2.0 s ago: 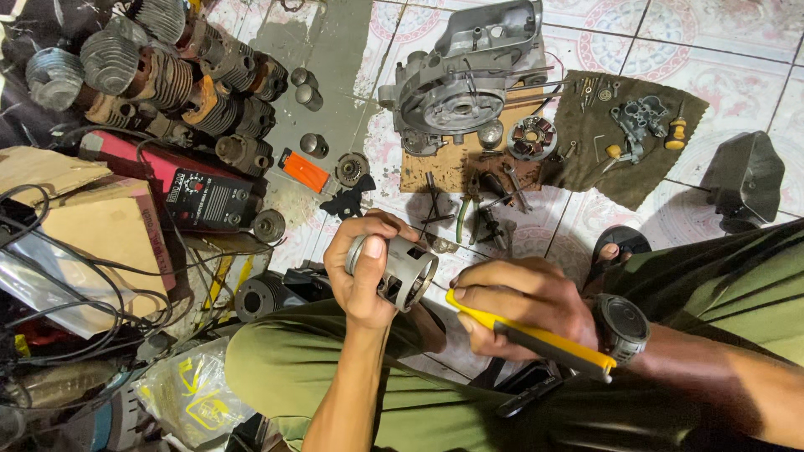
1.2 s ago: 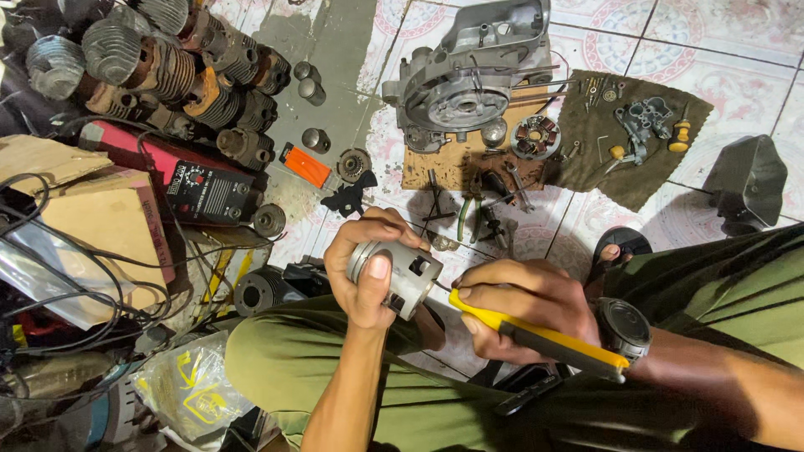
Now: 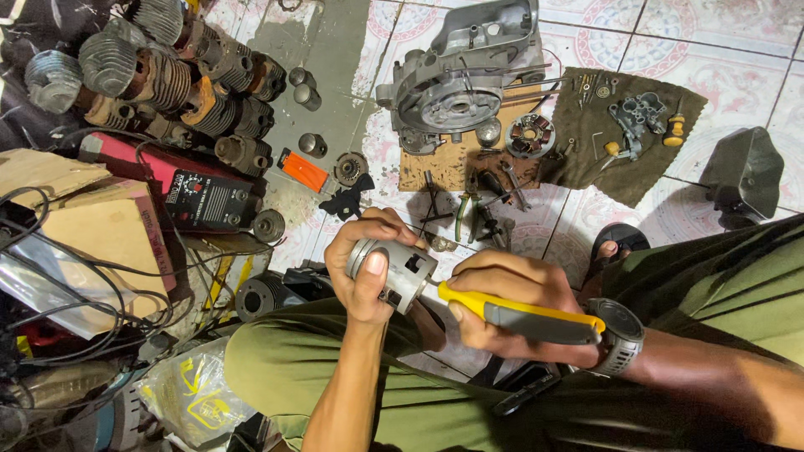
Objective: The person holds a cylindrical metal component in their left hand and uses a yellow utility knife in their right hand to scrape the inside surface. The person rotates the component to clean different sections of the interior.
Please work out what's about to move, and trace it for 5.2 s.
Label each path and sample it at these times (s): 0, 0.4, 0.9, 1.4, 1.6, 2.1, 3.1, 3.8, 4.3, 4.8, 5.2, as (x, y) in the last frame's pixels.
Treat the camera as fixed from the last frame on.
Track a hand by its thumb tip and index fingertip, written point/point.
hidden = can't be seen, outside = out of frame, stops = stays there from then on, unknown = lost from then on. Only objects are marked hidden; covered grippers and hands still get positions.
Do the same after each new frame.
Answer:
gray metal piston: (393, 271) (392, 271) (396, 251) (397, 257) (396, 255) (398, 255) (396, 260) stops
yellow and gray utility knife: (519, 314) (512, 326) (528, 303) (515, 307) (513, 301) (515, 298) (509, 309) (514, 300) (509, 311) stops
left hand: (379, 264)/(395, 239) (378, 263)/(394, 238) (380, 260)/(383, 205) (382, 233)/(386, 226) (379, 229)/(385, 220) (380, 228)/(386, 220) (376, 234)/(383, 225) stops
right hand: (456, 307)/(449, 295) (453, 322)/(443, 308) (464, 297)/(458, 277) (459, 292)/(452, 279) (459, 292)/(452, 276) (463, 291)/(453, 275) (454, 305)/(445, 292) (459, 296)/(449, 286) (454, 304)/(446, 293) stops

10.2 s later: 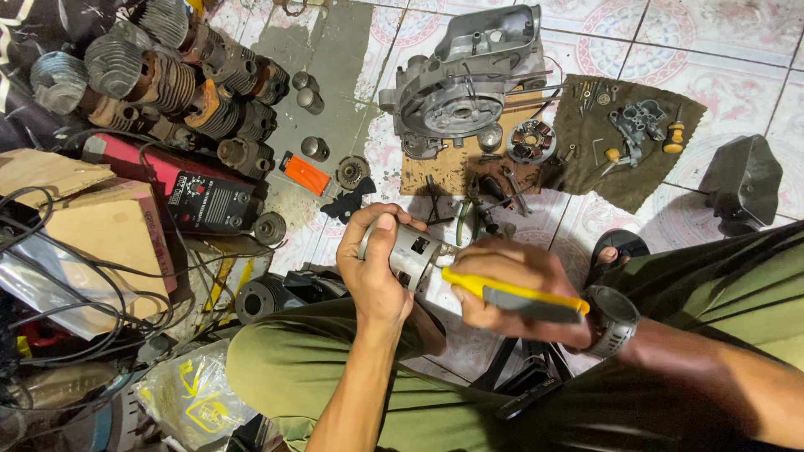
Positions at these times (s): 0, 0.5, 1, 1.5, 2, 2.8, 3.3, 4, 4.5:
left hand: (389, 222)/(397, 214) (394, 224)/(400, 209) (391, 221)/(396, 205) (392, 216)/(394, 202) (389, 218)/(400, 211) (397, 222)/(398, 197) (386, 224)/(391, 208) (400, 226)/(399, 196) (403, 218)/(400, 195)
right hand: (461, 296)/(451, 277) (463, 286)/(458, 274) (471, 283)/(459, 276) (466, 294)/(449, 273) (466, 301)/(449, 275) (473, 294)/(458, 277) (471, 288)/(461, 265) (466, 303)/(452, 283) (464, 302)/(452, 286)

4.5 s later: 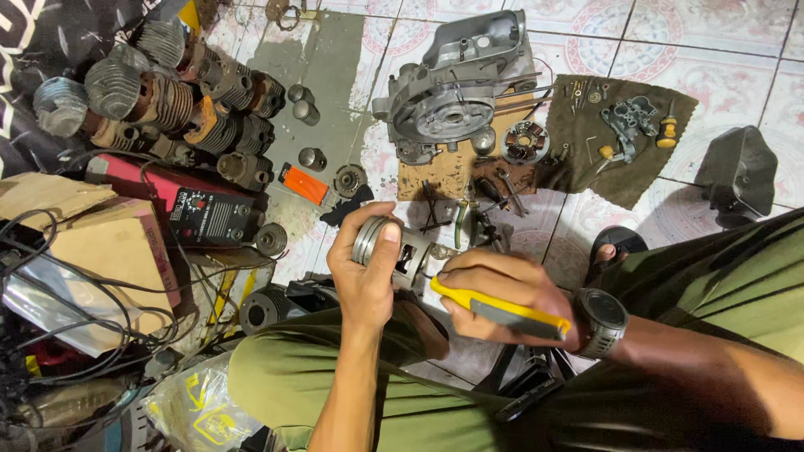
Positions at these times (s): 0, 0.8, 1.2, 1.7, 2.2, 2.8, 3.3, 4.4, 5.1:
yellow and gray utility knife: (499, 309) (508, 282) (505, 299) (507, 306) (507, 304) (512, 291) (511, 291) (517, 288) (516, 296)
left hand: (389, 225)/(386, 203) (388, 236)/(392, 213) (385, 228)/(389, 203) (378, 228)/(388, 214) (381, 234)/(391, 219) stops
right hand: (451, 306)/(439, 290) (457, 295)/(444, 281) (454, 300)/(442, 286) (458, 307)/(443, 291) (456, 306)/(446, 290) (459, 290)/(447, 273) (460, 291)/(447, 280) (465, 291)/(452, 268) (463, 297)/(448, 277)

